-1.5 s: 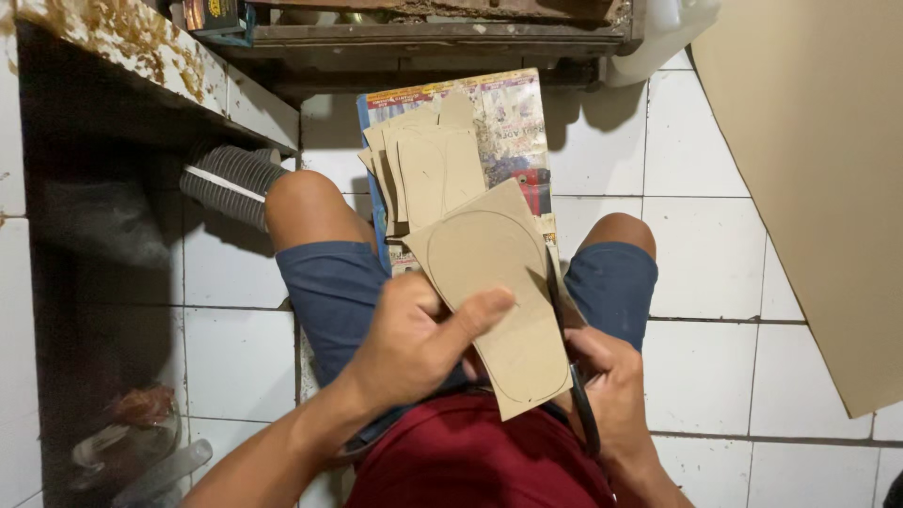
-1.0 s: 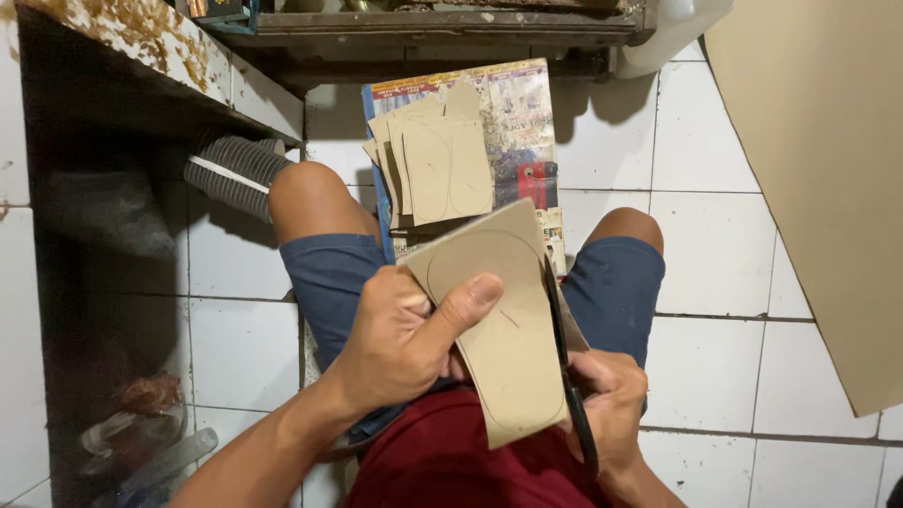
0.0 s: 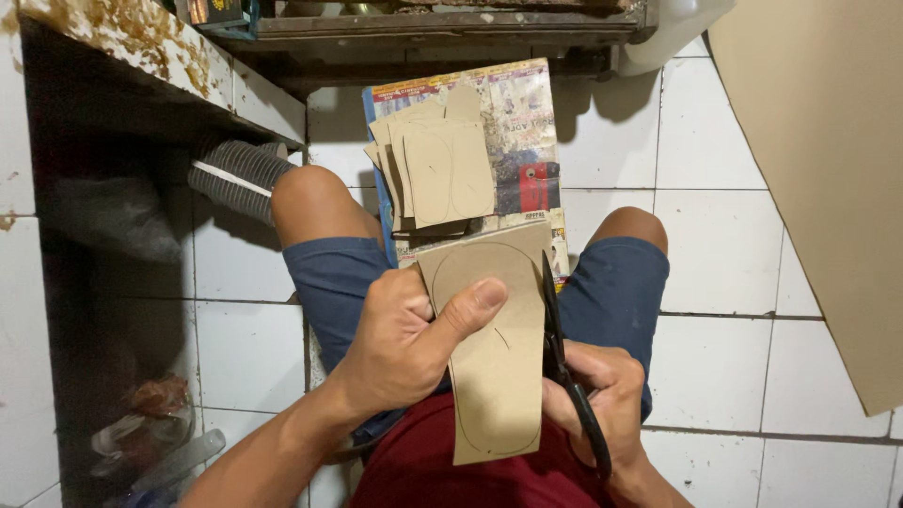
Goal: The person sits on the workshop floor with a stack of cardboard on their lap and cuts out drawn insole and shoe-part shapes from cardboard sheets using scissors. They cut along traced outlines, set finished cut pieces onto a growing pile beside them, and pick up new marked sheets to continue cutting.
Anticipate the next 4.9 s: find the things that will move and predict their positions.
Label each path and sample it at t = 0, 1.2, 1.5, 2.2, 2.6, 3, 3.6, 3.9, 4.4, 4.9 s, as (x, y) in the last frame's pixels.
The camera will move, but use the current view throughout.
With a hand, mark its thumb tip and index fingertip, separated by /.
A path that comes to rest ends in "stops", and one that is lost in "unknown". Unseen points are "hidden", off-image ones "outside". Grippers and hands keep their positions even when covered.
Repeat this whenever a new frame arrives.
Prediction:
black scissors: (560, 367) (565, 412) (555, 402) (606, 308) (648, 346) (651, 370) (621, 405) (544, 407) (519, 384) (543, 399)
cardboard insole with dark backing: (494, 339) (468, 428) (449, 409) (479, 288) (520, 317) (520, 321) (475, 317) (405, 283) (385, 258) (434, 302)
left hand: (491, 296)/(508, 297) (508, 383)/(507, 396) (487, 370)/(480, 383) (542, 267)/(561, 276) (587, 306)/(603, 311) (578, 323)/(590, 334) (533, 346)/(524, 367) (428, 312)/(427, 328) (394, 283)/(408, 285) (444, 324)/(451, 333)
right hand: (526, 375)/(523, 353) (536, 436)/(529, 401) (532, 433)/(529, 400) (604, 339)/(561, 300) (654, 394)/(607, 347) (660, 416)/(607, 372) (631, 462)/(570, 388) (536, 471)/(518, 415) (514, 448)/(488, 382) (537, 473)/(526, 414)

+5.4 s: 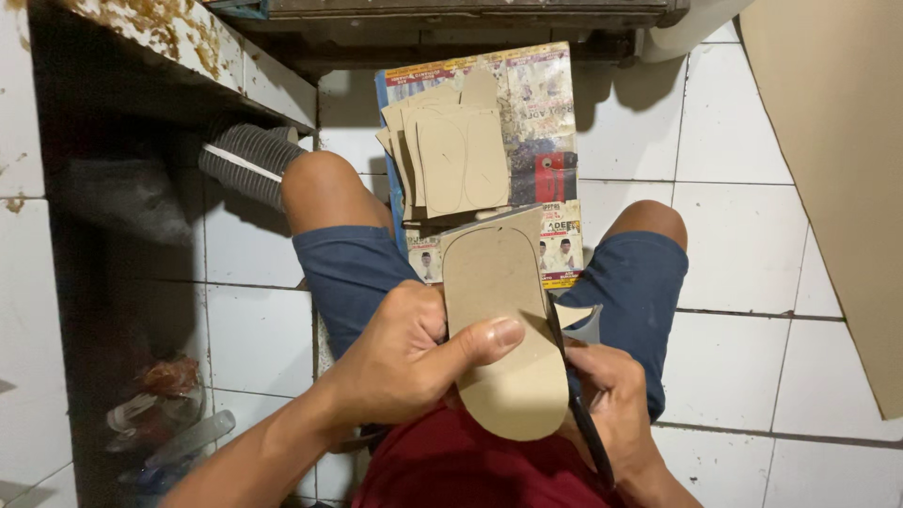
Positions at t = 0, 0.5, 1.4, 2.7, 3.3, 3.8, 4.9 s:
black scissors: (571, 384) (582, 353) (594, 346) (621, 316) (633, 296) (659, 320) (632, 325)
cardboard insole with dark backing: (504, 327) (529, 327) (555, 353) (527, 278) (517, 261) (542, 274) (498, 258)
left hand: (503, 331)/(518, 341) (511, 284)/(525, 274) (551, 298)/(565, 301) (583, 254)/(585, 257) (573, 255)/(581, 256) (598, 269)/(597, 297) (551, 256)/(549, 236)
right hand: (530, 390)/(536, 348) (542, 370)/(545, 351) (564, 355)/(558, 341) (611, 356)/(587, 313) (632, 329)/(593, 309) (668, 355)/(610, 326) (611, 362)/(594, 337)

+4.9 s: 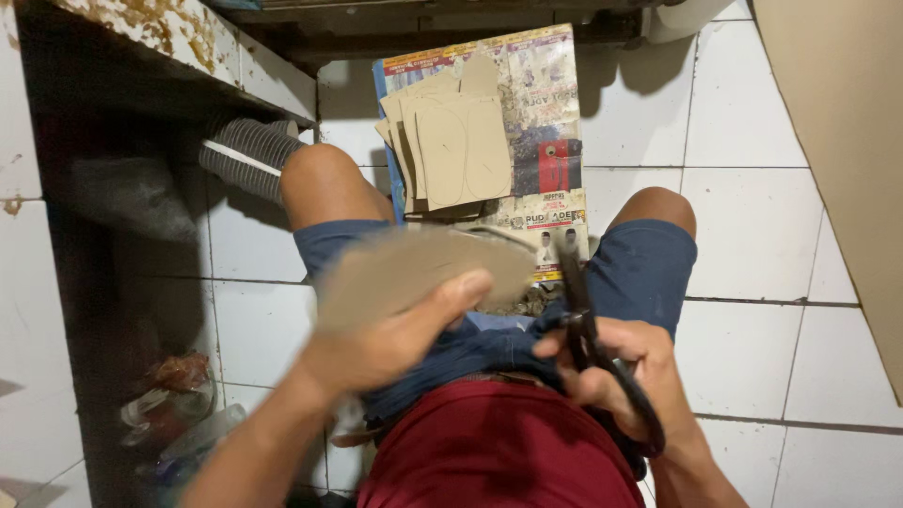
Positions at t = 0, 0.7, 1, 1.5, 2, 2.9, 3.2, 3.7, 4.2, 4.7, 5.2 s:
black scissors: (586, 339) (580, 288) (653, 344) (711, 403) (558, 419) (636, 420) (671, 427) (692, 421) (554, 350) (563, 367) (532, 362)
cardboard insole with dark backing: (423, 275) (480, 240) (597, 315) (576, 407) outside outside outside (540, 474) (414, 375) (422, 355) (366, 303)
left hand: (478, 274)/(480, 251) (449, 241)/(482, 205) (557, 304)/(586, 264) (551, 420)/(578, 357) outside/(403, 475) (455, 459)/(491, 417) (502, 447)/(518, 416) (524, 417)/(553, 370) (408, 402)/(439, 365) (414, 362)/(427, 355) (367, 318)/(393, 237)
right hand: (559, 378)/(549, 349) (535, 305)/(532, 268) (593, 350)/(603, 326) (620, 444)/(601, 381) (522, 455)/(526, 455) (576, 474)/(653, 439) (625, 488)/(743, 490) (631, 487)/(621, 430) (532, 374)/(509, 389) (533, 387)/(503, 390) (514, 382)/(502, 387)

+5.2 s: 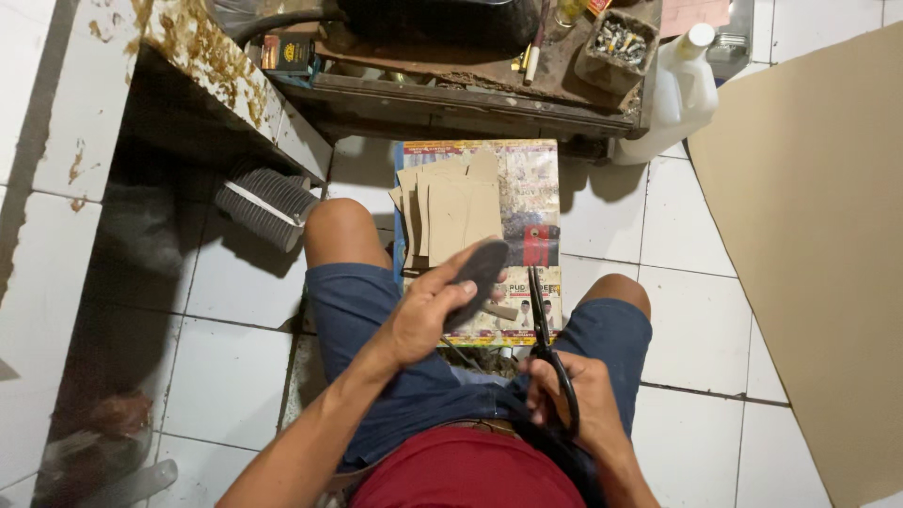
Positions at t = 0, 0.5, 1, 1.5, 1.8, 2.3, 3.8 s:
black scissors: (545, 350) (577, 329) (578, 334) (621, 319) (576, 328) (600, 308) outside
cardboard insole with dark backing: (474, 284) (494, 310) (495, 312) (481, 300) (499, 308) (551, 281) (452, 204)
left hand: (474, 291)/(492, 252) (500, 335)/(534, 304) (497, 333)/(532, 302) (499, 296)/(523, 274) (499, 299)/(528, 288) (465, 291)/(463, 254) (570, 341)/(586, 320)
right hand: (533, 360)/(522, 368) (541, 363)/(589, 318) (543, 373)/(595, 368) (604, 328)/(589, 326) (563, 337)/(557, 355) (562, 307)/(560, 312) outside

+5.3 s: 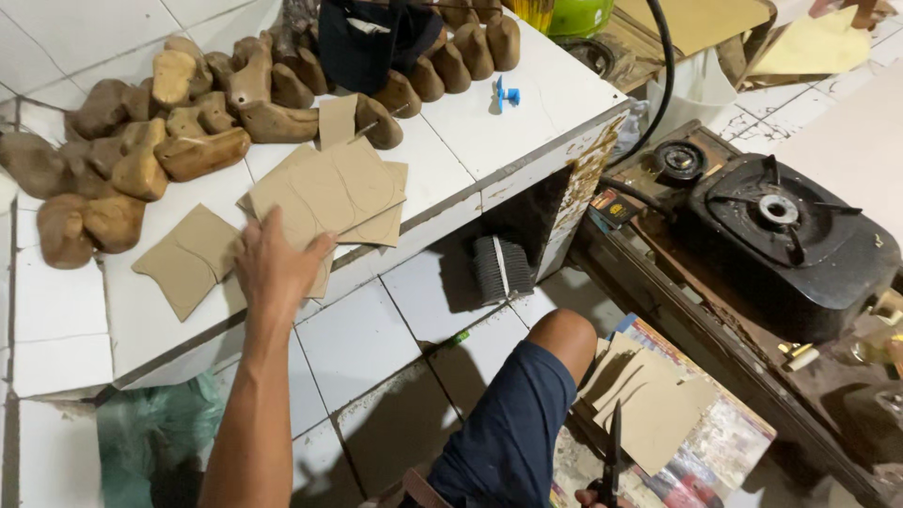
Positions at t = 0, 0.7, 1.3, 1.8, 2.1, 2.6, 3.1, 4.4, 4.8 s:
black scissors: (611, 468) outside outside outside outside outside outside outside outside
cardboard piece with one traced insole: (289, 214) (664, 385) (738, 472) (738, 469) (728, 502) outside outside outside outside
cardboard sheet with two traced insoles: (346, 183) (836, 404) outside outside outside outside outside outside outside
left hand: (334, 237)/(275, 205) (646, 409)/(665, 385) (742, 498)/(754, 497) (736, 479)/(751, 482) outside outside outside (646, 498)/outside (689, 506)/outside
right hand: (568, 485)/(565, 472) outside outside outside outside outside outside outside outside

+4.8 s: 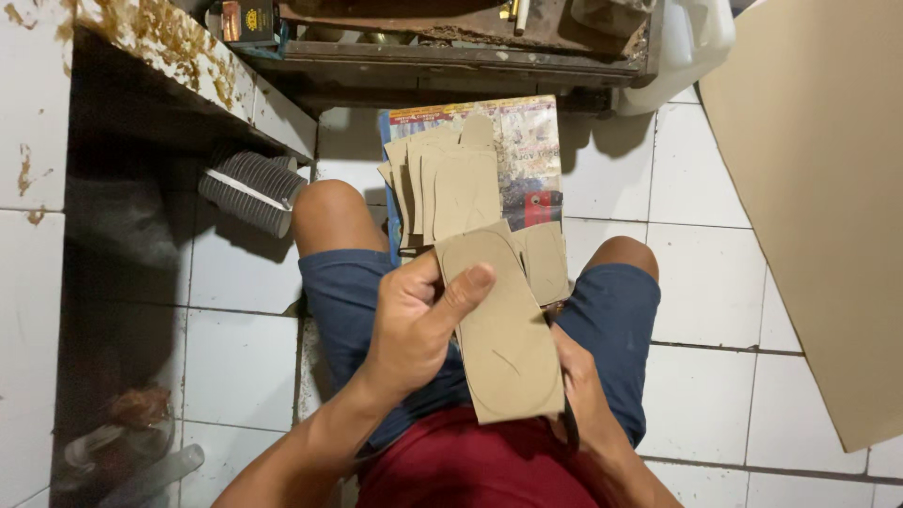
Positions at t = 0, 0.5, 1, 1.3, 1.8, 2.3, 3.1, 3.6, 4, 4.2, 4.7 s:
black scissors: (541, 340) (565, 389) (566, 390) (557, 391) (548, 389) (543, 387) (545, 373) (547, 387) (547, 392) (547, 398) (545, 401)
cardboard piece with one traced insole: (498, 325) (515, 373) (517, 405) (501, 412) (476, 415) (454, 414) (424, 338) (420, 347) (421, 353) (423, 362) (417, 329)
left hand: (484, 276)/(500, 264) (514, 320)/(523, 320) (522, 342)/(531, 344) (514, 342)/(528, 345) (508, 346)/(523, 353) (501, 356)/(516, 362) (484, 322)/(507, 350) (485, 336)/(497, 347) (486, 342)/(500, 353) (487, 356)/(494, 377) (477, 350)/(485, 368)
right hand: (522, 361)/(514, 324) (519, 386)/(520, 347) (524, 389)/(523, 353) (524, 394)/(517, 357) (525, 407)/(511, 356) (519, 412)/(512, 376) (528, 419)/(508, 348) (541, 434)/(508, 372) (546, 440)/(506, 369) (549, 446)/(514, 375) (549, 451)/(516, 399)

